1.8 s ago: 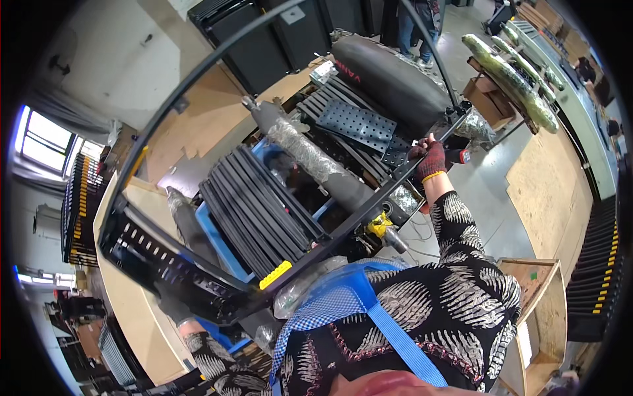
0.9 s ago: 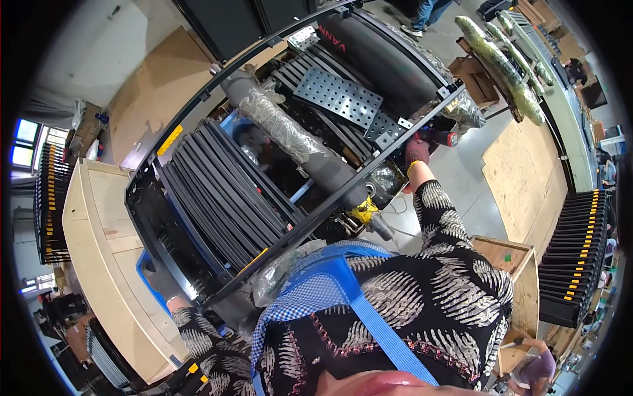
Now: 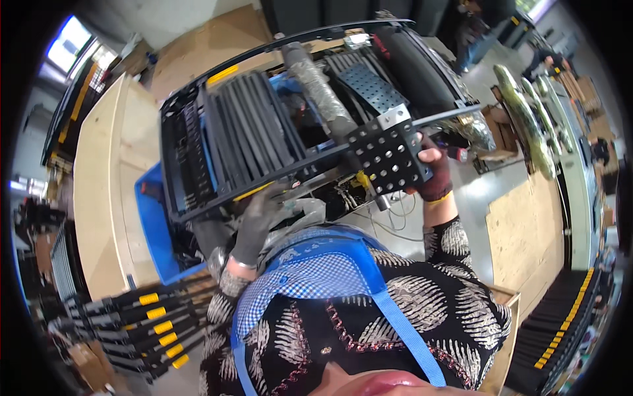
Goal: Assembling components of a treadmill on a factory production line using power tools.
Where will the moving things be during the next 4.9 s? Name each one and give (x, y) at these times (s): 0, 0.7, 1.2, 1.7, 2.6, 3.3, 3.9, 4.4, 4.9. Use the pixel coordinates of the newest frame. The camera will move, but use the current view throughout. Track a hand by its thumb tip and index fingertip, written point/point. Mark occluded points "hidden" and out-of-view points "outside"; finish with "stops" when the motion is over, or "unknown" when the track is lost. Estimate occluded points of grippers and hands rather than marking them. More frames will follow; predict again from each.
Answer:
perforated black metal plate: (389, 153) (245, 256) (239, 274) (231, 286) (247, 281) (341, 210) (383, 184) (387, 179) (389, 172)
left hand: (281, 202)/(284, 187) (250, 246)/(249, 232) (236, 260)/(247, 246) (249, 289)/(221, 269) (260, 286)/(232, 269) (322, 208)/(316, 194) (357, 197)/(350, 169) (361, 177)/(358, 172) (377, 177)/(368, 175)
right hand: (422, 155)/(410, 141) (265, 214)/(260, 205) (240, 235)/(240, 230) (231, 175)/(232, 171) (230, 243)/(229, 235) (340, 176)/(344, 174) (395, 117)/(393, 115) (396, 118)/(397, 112) (382, 164)/(384, 154)

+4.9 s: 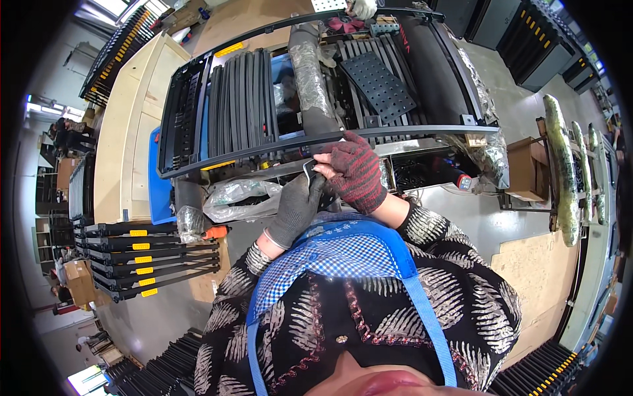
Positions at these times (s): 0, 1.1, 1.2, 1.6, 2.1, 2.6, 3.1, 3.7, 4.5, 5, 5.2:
perforated black metal plate: (316, 180) (317, 180) (318, 179) (320, 177) (354, 181) (405, 151) (411, 142) hidden hidden hidden hidden
left hand: (322, 180)/(317, 176) (298, 176)/(303, 176) (298, 175)/(302, 180) (299, 171)/(302, 174) (343, 183)/(344, 168) (336, 168)/(350, 175) (279, 224)/(301, 216) (255, 356)/(262, 344) outside outside outside
right hand: (318, 169)/(324, 159) (474, 116)/(473, 113) (472, 116)/(470, 115) (470, 118)/(470, 115) (408, 161)/(406, 156) (408, 164)/(408, 163) (419, 165)/(425, 160) (263, 249)/(258, 240) (221, 387)/(220, 383) (228, 388)/(231, 388) (226, 386)/(231, 385)

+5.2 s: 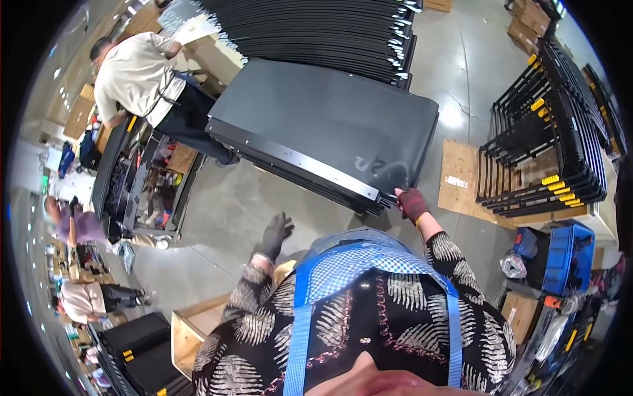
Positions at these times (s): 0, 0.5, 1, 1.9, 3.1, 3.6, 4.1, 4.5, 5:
large dark gray panel: (324, 129) (349, 148) (359, 151) (376, 163) (566, 369) hidden hidden hidden hidden
left hand: (282, 214)/(285, 213) (310, 209)/(322, 179) (333, 116)/(333, 102) (311, 107)/(306, 97) (587, 295)/(596, 284) unknown
right hand: (396, 187)/(399, 202) (473, 236)/(468, 244) (354, 211)/(336, 223) (351, 228)/(341, 236) (517, 385)/(519, 376) unknown

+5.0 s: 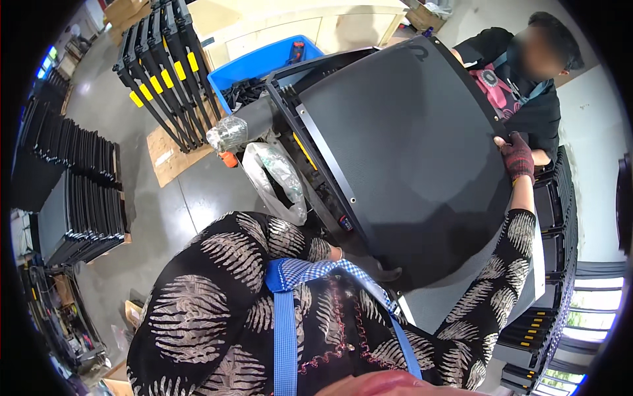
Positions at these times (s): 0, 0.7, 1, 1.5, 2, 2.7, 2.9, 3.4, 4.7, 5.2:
orange pneumatic screwdriver: hidden hidden hidden hidden hidden hidden hidden (364, 297) (349, 326) (327, 347)
left hand: (377, 279)/(399, 271) (377, 282)/(398, 276) (376, 283)/(395, 277) (371, 285)/(379, 282) (387, 296)/(377, 292) (283, 186)/(280, 183) (284, 184)/(280, 183) (298, 202)/(296, 201) (322, 207)/(315, 212) (319, 235)/(318, 235)
right hand: (497, 136)/(509, 134) (497, 140)/(511, 134) (497, 140)/(510, 134) (496, 143)/(510, 137) (498, 147)/(509, 140) (455, 210)/(474, 185) (433, 251)/(448, 233) (378, 298)/(379, 292) (348, 318)/(354, 324) outside

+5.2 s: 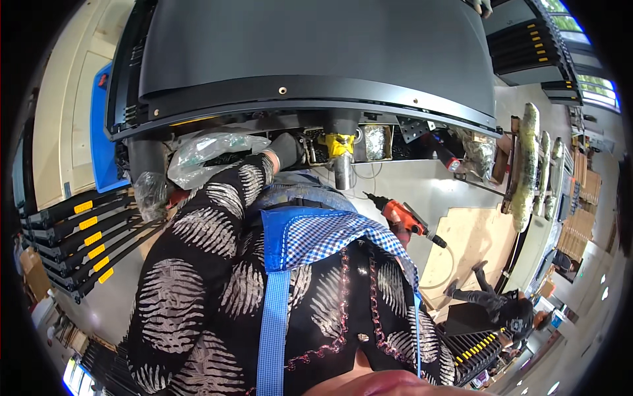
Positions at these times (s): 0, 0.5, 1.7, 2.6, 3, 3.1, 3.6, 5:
orange pneumatic screwdriver: (404, 217) (437, 210) (377, 223) (263, 36) (283, 49) (286, 71) (291, 58) (291, 58)
left hand: (297, 150)/(297, 149) (301, 142)/(298, 143) (296, 122)/(308, 116) (262, 143)/(267, 134) (275, 147)/(280, 139) (294, 141)/(298, 136) (331, 138)/(326, 137) (273, 151)/(279, 148)
right hand: (452, 250)/(456, 243) (461, 232)/(471, 219) (380, 170)/(436, 132) (265, 38)/(272, 11) (284, 60)/(305, 20) (310, 85)/(335, 47) (369, 176)/(372, 169) (341, 153)/(341, 148)

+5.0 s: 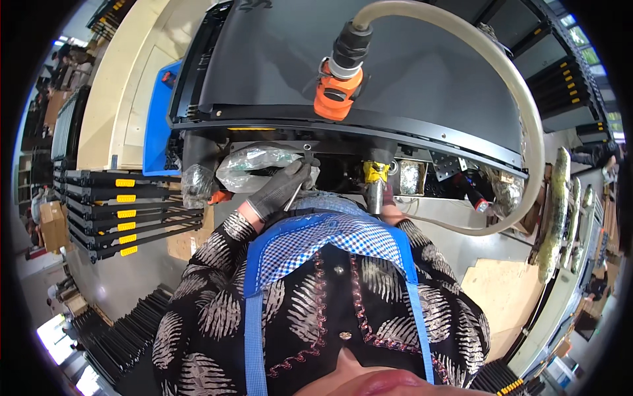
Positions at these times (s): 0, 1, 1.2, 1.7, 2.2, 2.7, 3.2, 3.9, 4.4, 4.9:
orange pneumatic screwdriver: (338, 89) (338, 89) (338, 89) (338, 89) (338, 89) (338, 89) (322, 81) (316, 67) (451, 168) (465, 219)
metal socket wrench: (301, 178) (337, 166) (334, 161) (314, 186) hidden hidden hidden hidden (327, 157) (338, 162)
left hand: (311, 169)/(317, 168) (339, 166)/(337, 160) (333, 162)/(330, 154) (333, 169)/(338, 167) (329, 135)/(336, 140) (336, 136)/(338, 134) (341, 134)/(340, 128) (339, 136)/(341, 128) (330, 157)/(337, 154) (340, 164)/(346, 159)
right hand: (372, 184)/(373, 179) (357, 173)/(350, 169) (353, 171)/(347, 168) (343, 158)/(344, 151) (335, 139)/(332, 126) (341, 149)/(342, 138) (321, 92)/(320, 56) (317, 70)/(321, 48) (451, 171)/(469, 146) (469, 217)/(480, 201)

